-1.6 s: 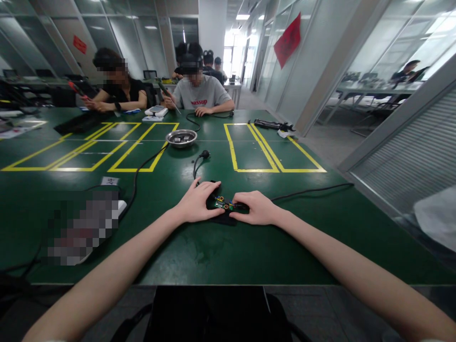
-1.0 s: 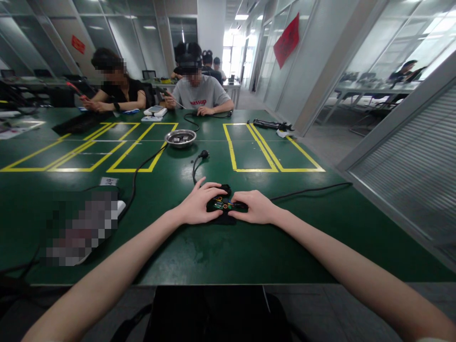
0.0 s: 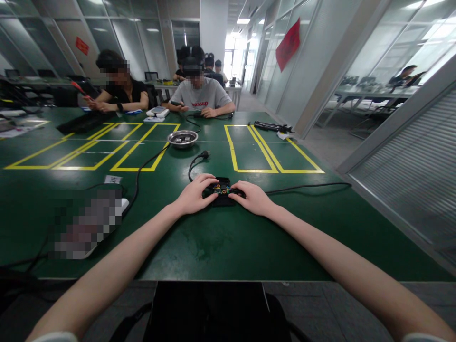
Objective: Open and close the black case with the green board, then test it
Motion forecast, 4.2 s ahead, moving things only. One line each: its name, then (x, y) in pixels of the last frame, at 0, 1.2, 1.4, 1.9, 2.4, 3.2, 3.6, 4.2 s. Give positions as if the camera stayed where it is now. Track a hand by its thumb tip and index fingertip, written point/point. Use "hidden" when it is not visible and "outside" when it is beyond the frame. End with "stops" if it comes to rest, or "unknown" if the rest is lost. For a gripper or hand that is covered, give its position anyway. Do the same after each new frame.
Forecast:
green circuit board with power cables: (222, 189) (221, 187) (221, 189) (223, 197) (224, 202) stops
left hand: (215, 194)/(219, 185) (206, 187)/(207, 187) (207, 189)/(209, 189) (209, 198)/(215, 196) (209, 202)/(213, 202) (213, 201)/(214, 204) (214, 201)/(209, 206) (215, 193)/(216, 184)
right hand: (229, 196)/(229, 193) (241, 186)/(243, 193) (243, 186)/(244, 193) (238, 201)/(235, 203) (236, 206)/(236, 207) (234, 202)/(239, 209) (233, 203)/(239, 208) (232, 191)/(229, 184)

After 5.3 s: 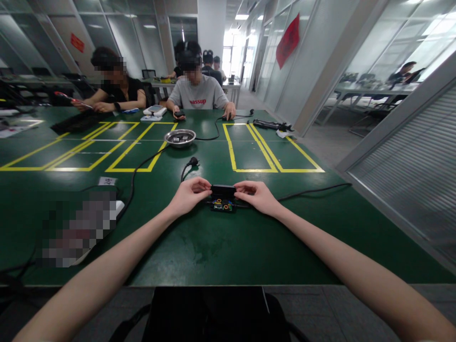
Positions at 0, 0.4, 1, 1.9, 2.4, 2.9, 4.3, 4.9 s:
black case lid: (223, 191) (223, 192) (222, 193) (223, 193) (223, 195) (224, 203) (220, 202) (224, 198)
left hand: (213, 193)/(210, 190) (213, 193)/(211, 189) (213, 195)/(210, 193) (215, 206)/(210, 195) (214, 217)/(215, 189) (215, 215)/(217, 202) (224, 211)/(224, 198) (223, 203)/(226, 192)
right hand: (233, 195)/(230, 190) (234, 196)/(231, 190) (233, 195)/(230, 191) (233, 197)/(230, 193) (234, 199)/(230, 196) (238, 206)/(230, 202) (230, 209)/(220, 202) (232, 202)/(223, 195)

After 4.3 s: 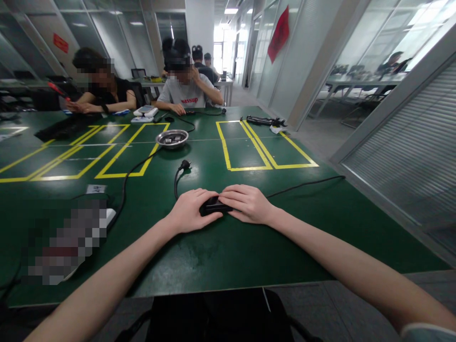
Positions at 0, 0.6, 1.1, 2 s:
right hand: (226, 210)/(215, 204) (228, 202)/(218, 196) stops

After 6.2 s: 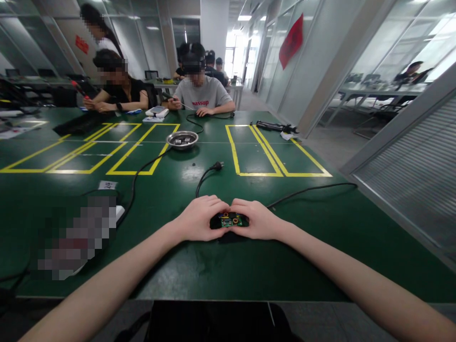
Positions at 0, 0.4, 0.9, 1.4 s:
green circuit board with power cables: (229, 220) (230, 212) (229, 213) (228, 208)
black case lid: (253, 188) (226, 202) (223, 200) (224, 195)
left hand: (226, 229)/(228, 216) (224, 219)/(227, 210) (218, 214)/(222, 209) (217, 208)/(219, 208)
right hand: (230, 228)/(226, 219) (229, 220)/(229, 212) (230, 221)/(229, 212) (231, 223)/(225, 202)

